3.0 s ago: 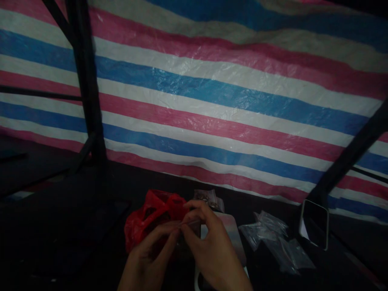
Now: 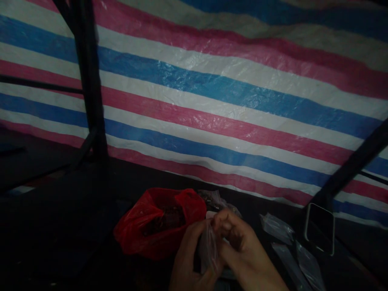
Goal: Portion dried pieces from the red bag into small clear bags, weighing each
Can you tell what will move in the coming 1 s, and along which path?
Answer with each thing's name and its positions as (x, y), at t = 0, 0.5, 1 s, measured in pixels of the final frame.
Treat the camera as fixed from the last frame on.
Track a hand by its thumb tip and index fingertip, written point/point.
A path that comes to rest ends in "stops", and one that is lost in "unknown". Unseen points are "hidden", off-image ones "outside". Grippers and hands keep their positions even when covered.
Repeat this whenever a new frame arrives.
left hand: (219, 247)/(214, 224) (211, 247)/(206, 221) (207, 255)/(209, 227)
right hand: (207, 244)/(214, 239) (216, 244)/(207, 238) (215, 250)/(207, 248)

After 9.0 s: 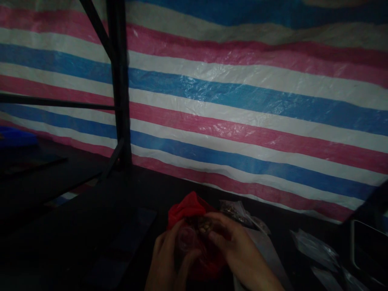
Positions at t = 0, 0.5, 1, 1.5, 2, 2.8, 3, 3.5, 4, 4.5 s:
small clear zip bag: (186, 242) (194, 250) (196, 248) (174, 234) (168, 233) (168, 223) (164, 224) (182, 233) (190, 242) (178, 230)
small clear plastic scoop cup: (205, 226) (203, 238) (205, 239) (202, 227) (198, 228) (195, 229) (194, 229) (208, 224) (201, 235) (200, 230)
left hand: (190, 244)/(181, 224) (194, 250)/(195, 227) (195, 246)/(194, 226) (181, 232)/(174, 219) (174, 216)/(175, 212) (166, 210)/(177, 210) (164, 209)/(173, 212) (182, 232)/(177, 212) (192, 242)/(191, 220) (182, 231)/(176, 209)
right hand: (208, 235)/(200, 218) (208, 255)/(189, 235) (216, 244)/(196, 228) (215, 236)/(197, 217) (209, 231)/(193, 216) (205, 236)/(191, 220) (200, 238)/(191, 222) (213, 235)/(202, 217) (215, 250)/(189, 226) (205, 233)/(198, 212)

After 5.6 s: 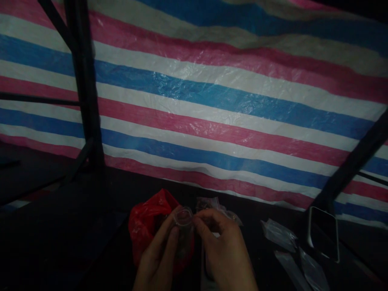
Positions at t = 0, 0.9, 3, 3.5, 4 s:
small clear zip bag: (184, 230) (224, 251) (226, 250) (226, 250) (184, 235)
left hand: (177, 228)/(182, 211) (189, 240)/(197, 227) unknown
right hand: (191, 217)/(186, 222) (232, 223)/(232, 231) (243, 213)/(233, 214) (230, 221)/(227, 212) (182, 214)/(183, 200)

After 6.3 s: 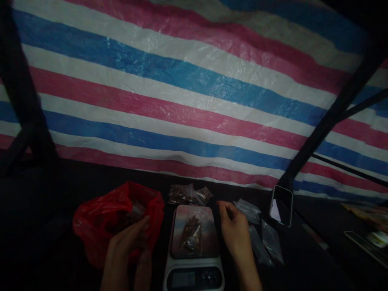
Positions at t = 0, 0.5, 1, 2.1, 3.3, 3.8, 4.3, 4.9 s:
small clear zip bag: (192, 234) (192, 234) (193, 234) (78, 250) (122, 239) (115, 238) (123, 227) (197, 232)
small clear plastic scoop cup: (137, 211) (137, 211) (137, 211) hidden (130, 225) (137, 211) hidden hidden
right hand: (220, 202)/(213, 204) (214, 201)/(208, 202) (207, 206)/(205, 203) (136, 220)/(125, 210) (131, 234)/(102, 224) (137, 223)/(120, 204) (126, 229)/(118, 227) (215, 200)/(210, 198)

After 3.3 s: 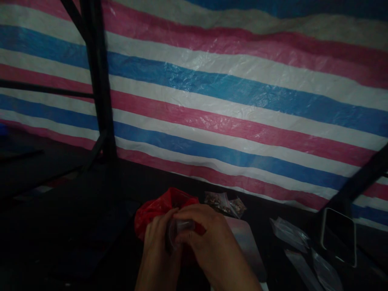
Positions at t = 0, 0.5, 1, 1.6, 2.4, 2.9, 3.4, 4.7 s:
small clear zip bag: (172, 237) (169, 235) (177, 227) (242, 246) (242, 246) (226, 243) (217, 243) (217, 202)
small clear plastic scoop cup: (184, 226) (188, 214) hidden hidden (184, 218) (184, 218) (184, 218) hidden
left hand: (177, 231)/(177, 217) (179, 223)/(173, 217) (187, 221)/(174, 202) (210, 247)/(207, 218) (193, 241)/(190, 231) (217, 238)/(214, 222) (215, 228)/(212, 229) unknown
right hand: (186, 235)/(167, 221) (189, 225)/(178, 205) (186, 231)/(181, 227) (258, 215)/(250, 211) (264, 212)/(254, 210) (235, 235)/(231, 218) (223, 227)/(223, 207) (251, 197)/(251, 195)

